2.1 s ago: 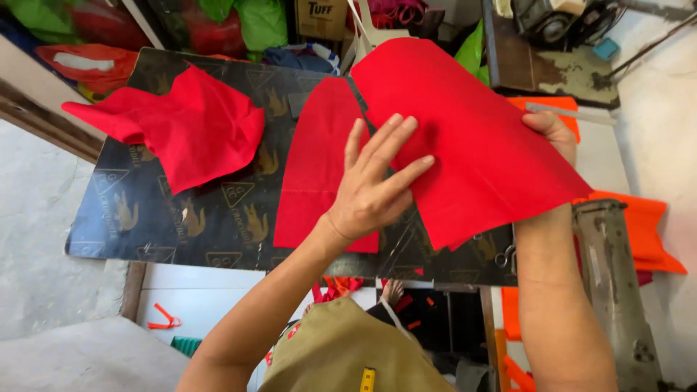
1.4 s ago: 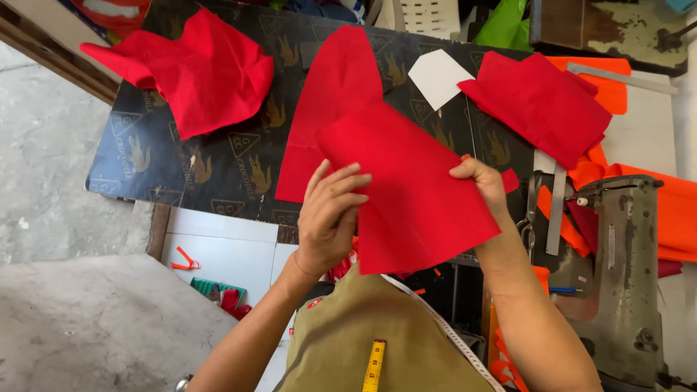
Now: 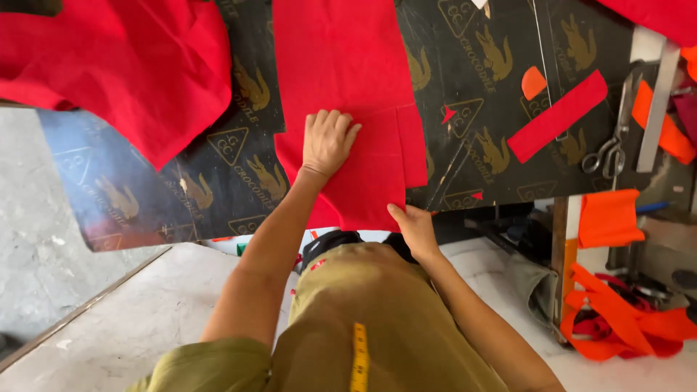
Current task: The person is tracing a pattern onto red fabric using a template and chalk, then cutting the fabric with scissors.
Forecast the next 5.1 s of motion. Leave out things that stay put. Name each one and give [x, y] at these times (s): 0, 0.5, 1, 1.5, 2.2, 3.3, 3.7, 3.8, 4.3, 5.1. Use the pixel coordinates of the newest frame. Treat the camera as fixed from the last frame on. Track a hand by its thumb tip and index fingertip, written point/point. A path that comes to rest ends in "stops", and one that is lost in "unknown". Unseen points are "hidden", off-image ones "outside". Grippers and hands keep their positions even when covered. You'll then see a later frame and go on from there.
metal tailor scissors: [619, 136] [619, 136] [619, 136] [619, 136] [619, 136] [616, 144] [452, 231] [436, 235] [425, 212] [420, 198]
left hand: [358, 121]/[348, 118] [310, 143]/[308, 142] [338, 131]/[328, 133] [339, 131]/[328, 132] [347, 133]/[338, 123] [401, 163]/[381, 122] [401, 167]/[385, 123] [402, 166]/[387, 124] stops
right hand: [385, 201]/[385, 204] [396, 211]/[394, 220] [405, 205]/[406, 217] [404, 206]/[406, 218] [404, 205]/[405, 215] [601, 165]/[604, 161] [447, 255]/[454, 263] [425, 260]/[437, 270] [407, 240]/[420, 246] [401, 221]/[417, 233]

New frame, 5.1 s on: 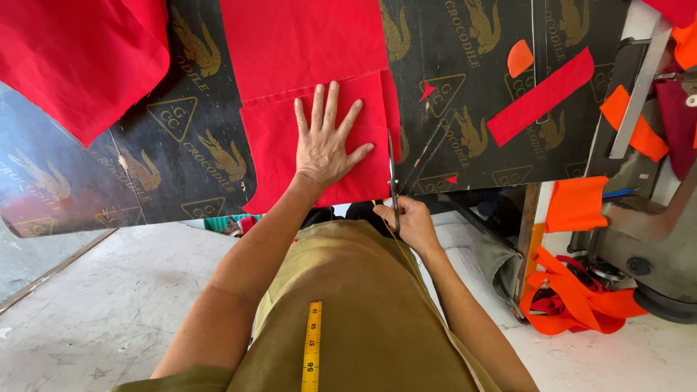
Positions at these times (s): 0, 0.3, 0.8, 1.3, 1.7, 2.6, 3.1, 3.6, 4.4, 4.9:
metal tailor scissors: [393, 185] [394, 179] [391, 166] [388, 151] [386, 140] [421, 132] [419, 62] [416, 56] [392, 64] [377, 72]
left hand: [374, 146]/[362, 100] [374, 148]/[362, 102] [373, 137]/[374, 95] [372, 133]/[373, 91] [372, 131]/[371, 90] [366, 121]/[358, 88] [361, 116]/[318, 105] [362, 117]/[320, 103] [358, 116]/[312, 109] [358, 116]/[311, 111]
right hand: [373, 209]/[388, 221] [372, 204]/[389, 218] [372, 190]/[390, 204] [370, 177]/[390, 192] [369, 167]/[389, 182] [421, 160]/[447, 169] [453, 85]/[464, 65] [451, 76]/[468, 53] [425, 87]/[440, 59] [408, 98]/[423, 71]

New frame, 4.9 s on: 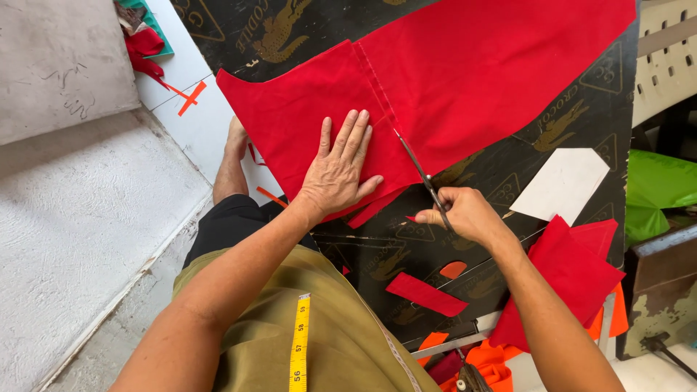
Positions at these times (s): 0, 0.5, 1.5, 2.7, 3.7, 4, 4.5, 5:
folded red fabric pattern panel: [318, 128] [318, 128] [318, 128] [322, 139] [454, 140] [312, 40] [344, 120] [332, 110]
metal tailor scissors: [427, 180] [420, 169] [408, 149] [437, 223] stops
left hand: [383, 177]/[372, 126] [382, 177]/[372, 125] [381, 175]/[372, 124] [315, 131]/[321, 133] outside outside [292, 200]/[338, 178] [289, 31]/[288, 12]
right hand: [415, 217]/[438, 219] [406, 206]/[429, 207] [394, 186]/[422, 190] [315, 190]/[346, 164] outside [373, 248]/[384, 234] [394, 247]/[392, 235] [375, 234]/[376, 231]

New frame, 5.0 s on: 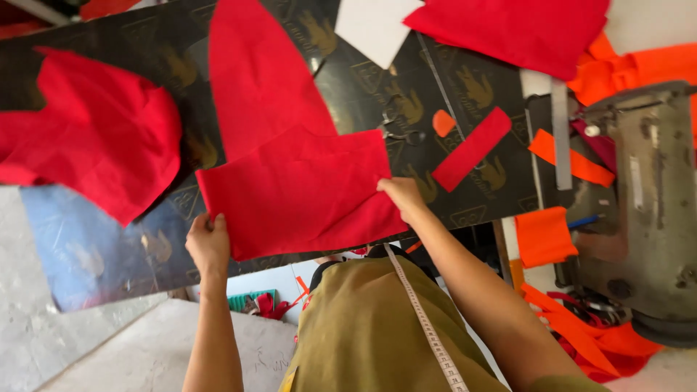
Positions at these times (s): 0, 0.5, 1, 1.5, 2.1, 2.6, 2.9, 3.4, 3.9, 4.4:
folded red fabric pattern panel: [300, 194] [301, 191] [392, 153] [484, 70] stops
long tapered red fabric piece: [261, 82] [261, 82] [261, 82] [275, 102] [323, 113] [321, 112] [322, 104] stops
metal tailor scissors: [394, 131] [394, 131] [394, 131] [394, 131] [411, 157] [352, 247] [340, 213] [339, 202] [324, 200] [313, 194]
left hand: [221, 217]/[213, 214] [237, 213]/[232, 211] [297, 191]/[283, 181] [293, 167]/[264, 168] [306, 213]/[321, 188] [272, 203]/[252, 188] stops
right hand: [376, 187]/[382, 184] [384, 200]/[384, 194] [424, 150]/[434, 159] [407, 142]/[387, 114] [408, 183]/[410, 174] [356, 270]/[369, 268] [334, 233]/[347, 236] [336, 231]/[349, 224] [317, 230]/[336, 224] [303, 224]/[323, 220]

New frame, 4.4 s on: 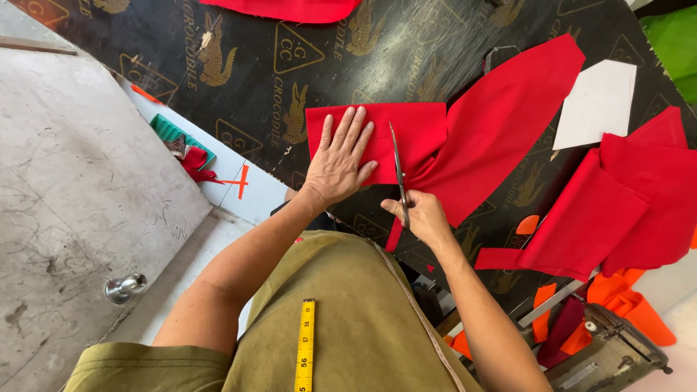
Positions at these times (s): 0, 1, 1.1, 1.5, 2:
metal tailor scissors: [400, 176] [403, 173] [404, 174] [403, 173] [406, 155]
small red fabric pocket cutout: hidden [348, 143] [346, 141] [343, 137] [337, 132]
left hand: [377, 164]/[373, 123] [358, 174]/[377, 136] [353, 172]/[376, 136] [346, 170]/[377, 137] [333, 176]/[373, 150]
right hand: [382, 203]/[398, 215] [389, 201]/[407, 212] [391, 203]/[409, 213] [396, 206]/[415, 215] [403, 194]/[421, 203]

